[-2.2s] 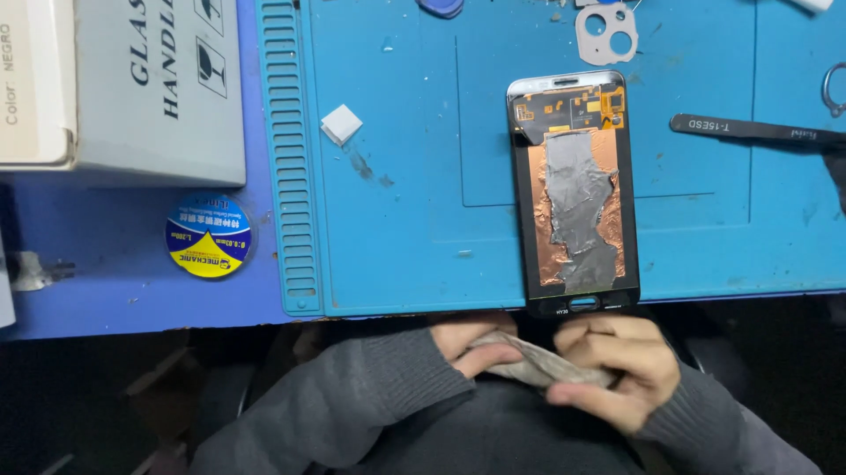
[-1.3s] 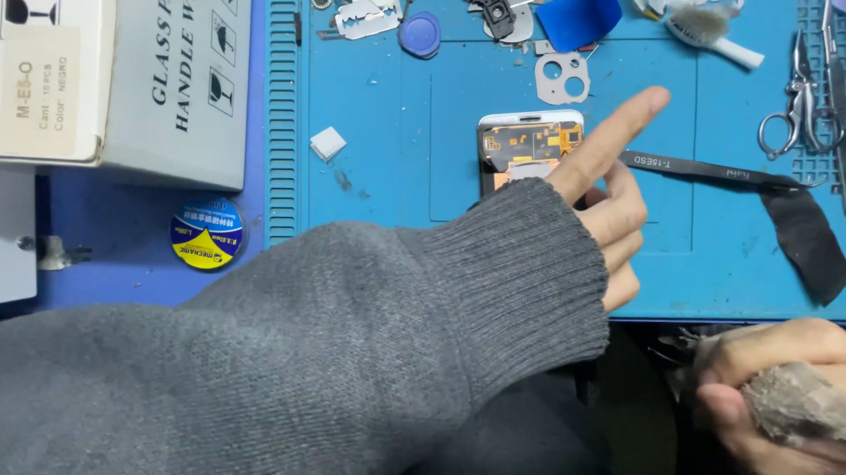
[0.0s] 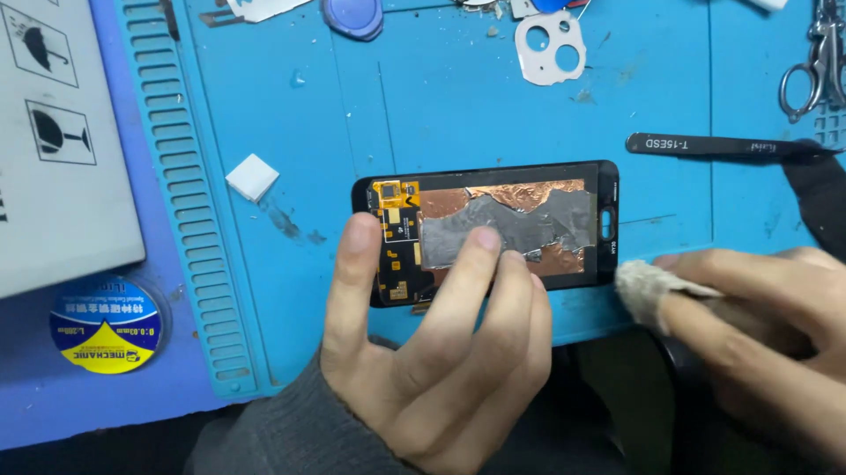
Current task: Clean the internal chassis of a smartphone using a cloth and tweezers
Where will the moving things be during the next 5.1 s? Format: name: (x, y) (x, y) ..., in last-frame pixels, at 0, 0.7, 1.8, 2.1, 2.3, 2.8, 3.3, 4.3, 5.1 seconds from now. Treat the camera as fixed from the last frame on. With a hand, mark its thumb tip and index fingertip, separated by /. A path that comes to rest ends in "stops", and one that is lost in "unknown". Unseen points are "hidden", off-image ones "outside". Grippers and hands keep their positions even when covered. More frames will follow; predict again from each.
smartphone screen assembly with foil backing: (485, 234) (482, 222) (474, 234) (471, 235) (465, 233) (488, 226) (457, 223) (460, 236) (481, 238)
dirty gray cleaning cloth: (668, 296) (645, 282) (620, 264) (621, 273) (624, 269) (599, 251) (639, 250) (613, 274) (613, 259)
left hand: (517, 292)/(534, 289) (527, 261)/(518, 286) (545, 358)/(520, 270) (530, 386)/(515, 259) (511, 312)/(511, 299) (514, 289)/(515, 317) (464, 324)/(494, 264) (556, 432)/(534, 249) (554, 404)/(520, 313)
right hand: (663, 311)/(639, 285) (641, 313)/(590, 289) (664, 320)/(586, 264) (646, 331)/(583, 267) (669, 336)/(599, 269) (640, 317)/(571, 259) (606, 255)/(662, 325) (648, 335)/(578, 277) (676, 316)/(576, 255)

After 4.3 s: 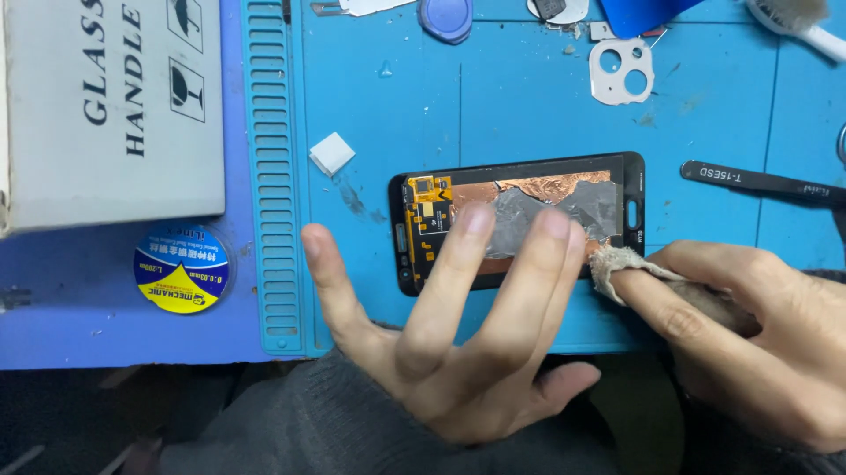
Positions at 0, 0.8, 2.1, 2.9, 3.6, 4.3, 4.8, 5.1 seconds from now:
smartphone screen assembly with foil backing: (517, 223) (530, 231) (519, 224) (554, 214) (559, 225) (498, 220) (506, 217) (505, 219)
dirty gray cleaning cloth: (648, 280) (647, 268) (655, 274) (627, 273) (615, 279) (665, 278) (590, 261) (570, 270)
left hand: (607, 384)/(585, 238) (597, 375)/(564, 300) (584, 371)/(549, 328) (535, 259)/(516, 123) (521, 272)/(506, 135) (523, 303)/(481, 135) (520, 303)/(459, 116) (521, 302)/(453, 131)
right hand: (679, 339)/(614, 280) (705, 327)/(613, 260) (682, 274)/(608, 263) (625, 294)/(594, 274) (651, 301)/(581, 284) (699, 324)/(615, 251) (638, 312)/(562, 256) (591, 307)/(542, 267)

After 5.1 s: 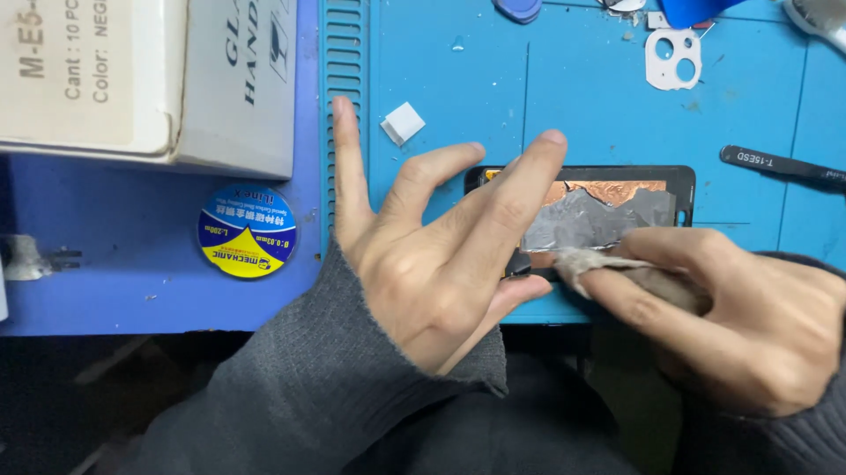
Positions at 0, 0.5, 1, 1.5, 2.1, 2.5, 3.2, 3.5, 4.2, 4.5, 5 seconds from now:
smartphone screen assembly with foil backing: (579, 222) (577, 230) (558, 235) (545, 246) (577, 232) (592, 233) (594, 234) (593, 225) (627, 237) (630, 231) (697, 238)
dirty gray cleaning cloth: (619, 274) (650, 274) (633, 252) (603, 216) (659, 170) (649, 189) (635, 219) (676, 187) outside outside outside
left hand: (578, 302)/(553, 140) (597, 330)/(561, 130) (569, 345)/(543, 118) (565, 325)/(558, 118) (580, 329)/(583, 142) (620, 360)/(591, 190) (609, 286)/(559, 185) (599, 280)/(550, 194) (630, 304)/(585, 184) (647, 290)/(581, 190) (723, 344)/(631, 155)
right hand: (637, 310)/(592, 271) (663, 336)/(620, 274) (653, 308)/(586, 247) (627, 238)/(564, 204) (701, 192)/(630, 169) unknown

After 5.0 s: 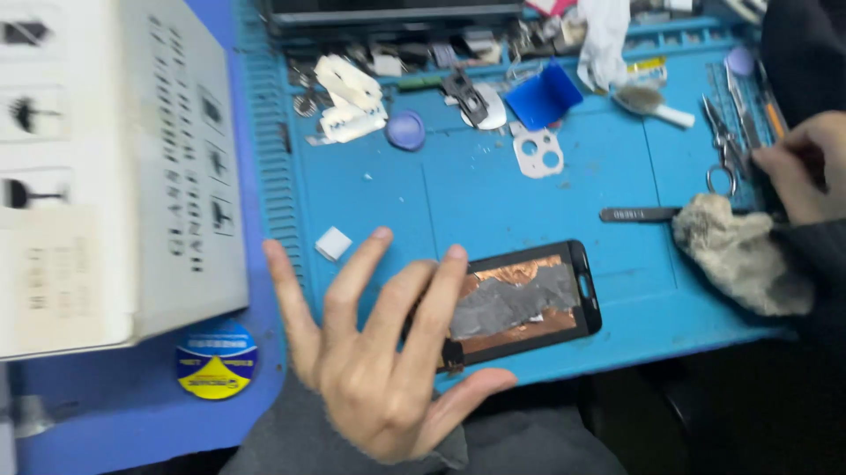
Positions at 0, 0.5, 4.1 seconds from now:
smartphone screen assembly with foil backing: (502, 303) (510, 354) (455, 320)
left hand: (518, 377)/(461, 251) (519, 462)/(458, 285) (464, 406)/(424, 295)
right hand: (765, 145)/(780, 154) (742, 193)/(746, 149) (596, 311)/(579, 301)

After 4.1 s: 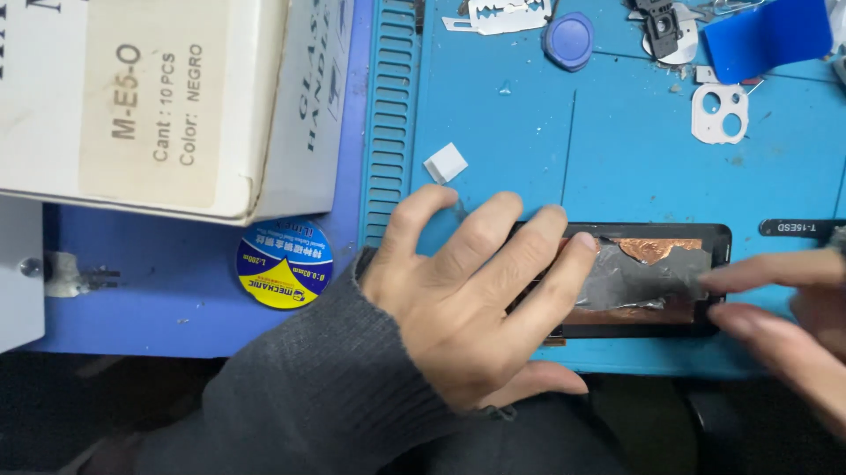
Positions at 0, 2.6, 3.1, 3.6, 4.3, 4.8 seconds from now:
smartphone screen assembly with foil backing: (619, 280) (639, 280) (622, 287) (614, 291) (629, 282) (632, 277)
metal scalpel: hidden hidden (672, 288) (605, 268) (731, 228) outside
strip of copper and silver foil: (654, 249) (654, 249) hidden hidden (674, 261) (747, 258)
left hand: (605, 385)/(576, 237) (634, 422)/(600, 227) (634, 410)/(606, 247) (632, 415)/(607, 244) (639, 429)/(618, 234) (639, 433)/(630, 230)

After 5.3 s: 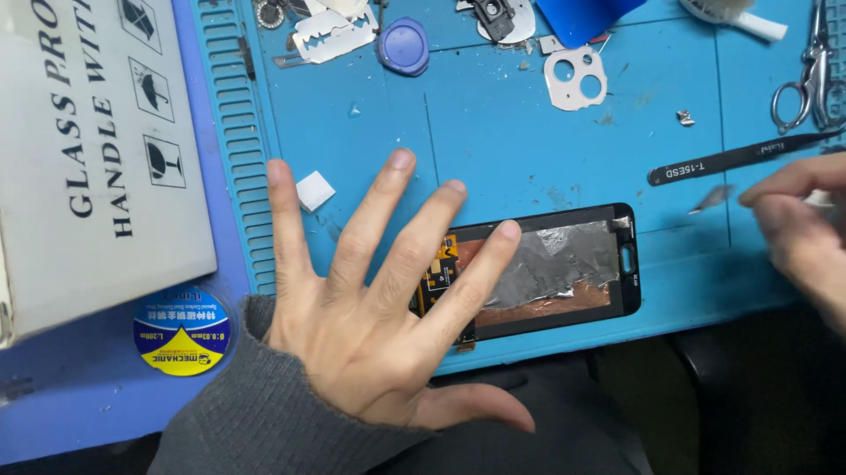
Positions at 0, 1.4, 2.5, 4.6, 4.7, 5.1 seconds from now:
smartphone screen assembly with foil backing: (526, 272) (515, 286) (538, 300) (493, 284) (501, 287) (506, 282)
metal scalpel: hidden (788, 242) (649, 225) hidden hidden (680, 261)
strip of copper and silver foil: (714, 198) (650, 205) stops
left hand: (544, 440)/(513, 226) (510, 358)/(468, 211) (473, 254)/(486, 233) (506, 381)/(445, 209) (512, 393)/(454, 211) (516, 355)/(458, 209)
right hand: (757, 201)/(742, 201) (704, 255)/(683, 229) (661, 222)/(604, 210) (804, 229)/(790, 201) (798, 231)/(789, 199) (643, 277)/(610, 240)

